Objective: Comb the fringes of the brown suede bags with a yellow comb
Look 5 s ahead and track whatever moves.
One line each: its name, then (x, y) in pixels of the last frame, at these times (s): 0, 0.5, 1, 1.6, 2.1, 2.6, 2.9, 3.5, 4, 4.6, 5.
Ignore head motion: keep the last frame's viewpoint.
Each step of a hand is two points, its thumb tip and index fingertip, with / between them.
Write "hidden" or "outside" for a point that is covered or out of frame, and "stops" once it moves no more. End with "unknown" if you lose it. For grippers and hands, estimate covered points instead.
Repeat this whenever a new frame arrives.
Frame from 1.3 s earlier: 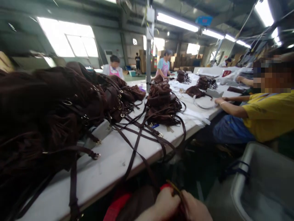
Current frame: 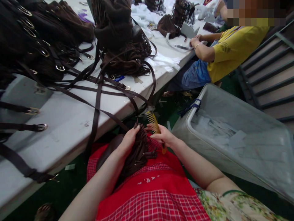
yellow wide-tooth comb: (154, 123) (143, 147) (145, 124) (141, 136) (165, 112) (142, 134) (153, 122) (151, 126) (155, 126) (105, 173) (121, 179)
brown suede fringed bag: (129, 155) (127, 160) (129, 162) (124, 162) (117, 160) (117, 166) (115, 164) (111, 168) (73, 169) (84, 155) (87, 156)
left hand: (142, 126)/(145, 127) (136, 127)/(138, 132) (148, 154)/(149, 151) (144, 146)/(144, 144) (140, 140)/(139, 145) (136, 143)/(139, 141) (144, 148)/(144, 149) (115, 153)/(110, 133) (26, 154)/(41, 145) (38, 155)/(56, 145) (40, 145)/(55, 138)
right hand: (151, 137)/(148, 128) (146, 162)/(144, 157) (149, 140)/(147, 138) (147, 140)/(147, 138) (167, 117)/(165, 121) (147, 136)/(148, 136) (156, 126)/(158, 128) (153, 134)/(151, 137) (156, 136)/(152, 137) (114, 171)/(119, 164) (127, 185)/(138, 174)

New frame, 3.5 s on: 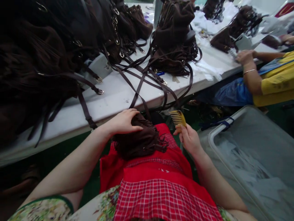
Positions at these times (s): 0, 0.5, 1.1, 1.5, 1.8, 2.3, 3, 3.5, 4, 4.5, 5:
yellow wide-tooth comb: (179, 120) (187, 120) (132, 140) (144, 150) (173, 130) (177, 124) (158, 117) (182, 105) (155, 116) (139, 127) (158, 117)
brown suede fringed bag: (137, 139) (119, 125) (123, 120) (125, 122) (132, 126) (140, 128) (137, 128) (137, 127) (138, 127) (133, 128) (138, 130)
left hand: (143, 129)/(143, 113) (104, 101)/(109, 100) (101, 107)/(111, 105) (104, 101)/(113, 100) (119, 108)/(121, 108) (163, 125)/(161, 130) (157, 122)/(155, 130) (141, 111)/(142, 117) (141, 105)/(142, 109) (143, 106)/(145, 110) (152, 136)/(154, 131)
right hand: (180, 127)/(175, 130) (186, 128)/(179, 128) (139, 141)/(143, 139) (148, 156)/(156, 154) (172, 132)/(177, 147) (179, 121)/(181, 137) (163, 124)/(162, 125) (179, 112)/(178, 114) (150, 127)/(150, 118) (136, 142)/(138, 135) (159, 135)/(160, 133)

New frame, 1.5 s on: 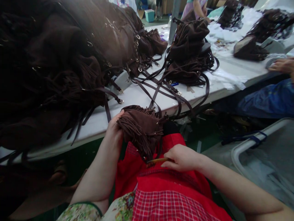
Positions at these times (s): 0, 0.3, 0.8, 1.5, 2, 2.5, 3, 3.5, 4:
yellow wide-tooth comb: (158, 160) (190, 142) (194, 136) (173, 127) (199, 116) (170, 126) (154, 135) (173, 127) (173, 123)
brown suede fringed bag: (142, 130) (148, 134) (156, 138) (153, 137) (152, 136) (153, 136) (149, 136) (153, 139) (153, 140)
left hand: (126, 110)/(133, 110) (138, 117)/(139, 116) (179, 136)/(176, 141) (172, 132)/(170, 140) (157, 121)/(157, 126) (157, 115)/(158, 118) (159, 116)/(160, 119) (167, 146)/(169, 141) (163, 132)/(163, 135)
right hand: (163, 166)/(171, 166) (189, 144)/(194, 162) (196, 133)/(199, 151) (178, 134)/(176, 135) (196, 123)/(195, 125) (165, 137)/(165, 128) (151, 150)/(152, 143) (174, 146)/(175, 144) (176, 130)/(175, 128)

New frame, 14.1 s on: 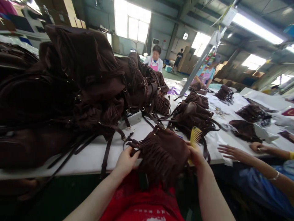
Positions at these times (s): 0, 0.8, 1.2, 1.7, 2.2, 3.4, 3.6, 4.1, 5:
yellow wide-tooth comb: (195, 139) (158, 144) (162, 159) (159, 152) (164, 153) hidden hidden (149, 158) (133, 184)
brown suede fringed bag: (163, 157) (159, 155) (159, 166) (134, 163) (129, 147) (142, 158) (130, 158) (144, 181) (123, 214)
left hand: (142, 152)/(142, 149) (149, 129)/(148, 132) (159, 146)/(156, 146) (127, 147)/(119, 142) (116, 155)/(108, 151) (156, 149)/(158, 153) (159, 153)/(151, 162) (151, 185)/(153, 189) (142, 192)/(146, 187)
right hand: (183, 146)/(182, 145) (162, 147)/(165, 150) (163, 163)/(169, 168) (152, 168)/(157, 163) (158, 156)/(153, 153) unknown

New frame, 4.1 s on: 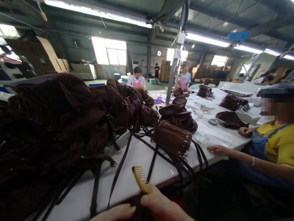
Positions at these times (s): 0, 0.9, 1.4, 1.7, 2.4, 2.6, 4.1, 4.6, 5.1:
yellow wide-tooth comb: (141, 180) (128, 220) (156, 165) (152, 184) (148, 207) (157, 207) outside outside outside
brown suede fringed bag: (136, 212) outside outside outside outside outside outside outside outside
left hand: (143, 215)/(149, 218) outside/(141, 218) (143, 220)/outside (124, 203)/outside (123, 212)/(131, 211) (120, 217)/outside outside outside outside
right hand: (139, 201)/(136, 200) (142, 216)/(140, 215) (160, 172)/(161, 175) (158, 195)/(158, 200) (159, 215)/(157, 212) (163, 214)/outside outside outside outside

